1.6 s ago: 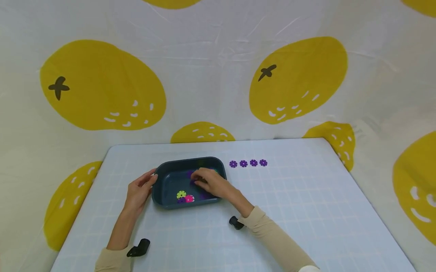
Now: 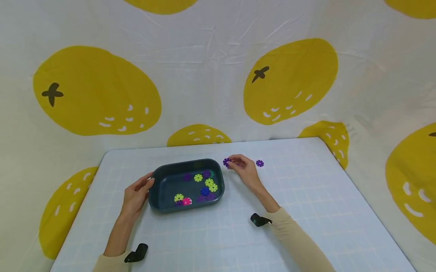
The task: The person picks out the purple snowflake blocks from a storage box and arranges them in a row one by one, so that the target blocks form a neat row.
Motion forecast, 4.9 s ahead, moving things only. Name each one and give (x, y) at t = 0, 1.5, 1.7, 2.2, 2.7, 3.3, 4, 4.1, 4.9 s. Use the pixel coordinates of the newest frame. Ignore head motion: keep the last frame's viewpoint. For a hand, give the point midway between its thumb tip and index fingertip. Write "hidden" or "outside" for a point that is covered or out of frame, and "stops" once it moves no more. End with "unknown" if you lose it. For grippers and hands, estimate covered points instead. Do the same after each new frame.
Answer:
purple snowflake block: (227, 162) (269, 160) stops
right hand: (229, 162) (273, 158) (274, 160) (271, 162) (272, 162) (269, 158) (244, 156) (240, 157) (211, 173)

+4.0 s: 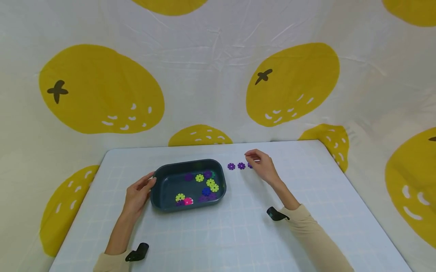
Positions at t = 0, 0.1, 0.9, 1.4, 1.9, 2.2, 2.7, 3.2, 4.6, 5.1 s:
purple snowflake block: (202, 199) (202, 199) (202, 199) (202, 199) (202, 199) (202, 199) (202, 197) (202, 194) (222, 166) (240, 158)
right hand: (246, 157) (241, 158) (213, 173) (201, 186) (196, 196) (198, 202) (198, 200) (198, 196) (223, 164) (242, 158)

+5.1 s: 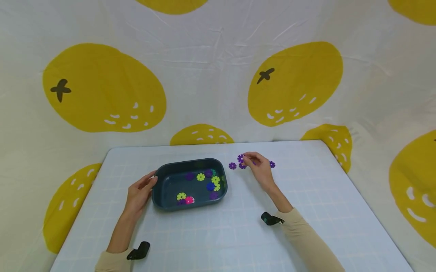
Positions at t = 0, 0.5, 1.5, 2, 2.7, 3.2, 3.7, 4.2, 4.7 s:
purple snowflake block: (241, 158) (260, 158) (283, 164) (281, 163) stops
right hand: (244, 158) (263, 157) (287, 162) (284, 163) (284, 162) (282, 161) (270, 159) (250, 158) (226, 160)

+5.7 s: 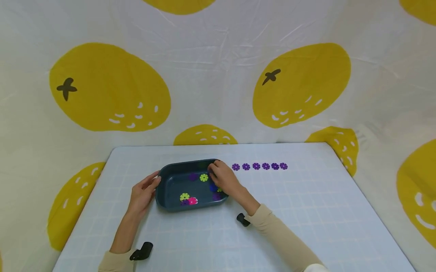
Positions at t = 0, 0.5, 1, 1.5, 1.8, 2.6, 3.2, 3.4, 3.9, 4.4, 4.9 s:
purple snowflake block: (211, 174) (209, 174) (207, 174) (212, 163) (217, 161) (248, 157) (268, 157) (273, 157) (287, 159) (292, 164) (292, 165)
right hand: (207, 173) (208, 176) (205, 174) (210, 164) (218, 161) (250, 156) (271, 156) (277, 156) (291, 158) (297, 163) (297, 164)

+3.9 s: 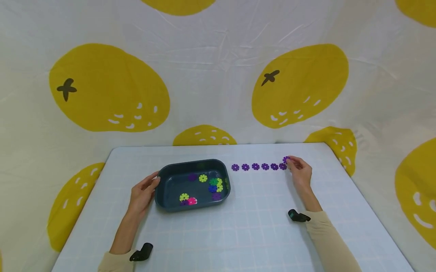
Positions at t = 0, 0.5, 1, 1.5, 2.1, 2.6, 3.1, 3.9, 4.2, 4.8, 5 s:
purple snowflake block: (286, 159) (291, 164) stops
right hand: (290, 158) (296, 163) (296, 164) (297, 164) (281, 161) (264, 163) (245, 168) (218, 185) (214, 190) (212, 198) (213, 198)

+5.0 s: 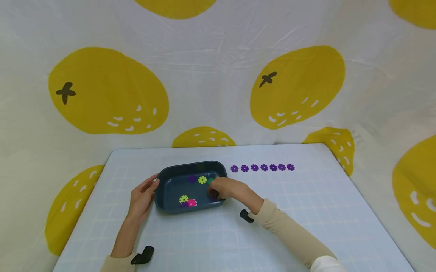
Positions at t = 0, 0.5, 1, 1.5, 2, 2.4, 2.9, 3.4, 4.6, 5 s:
purple snowflake block: (215, 196) (214, 196) (213, 187) (231, 176) (247, 172) (261, 168) (275, 168) (286, 165) (299, 165) (299, 166)
right hand: (213, 199) (210, 201) (213, 189) (230, 176) (247, 171) (262, 168) (276, 166) (288, 164) (303, 164) (303, 164)

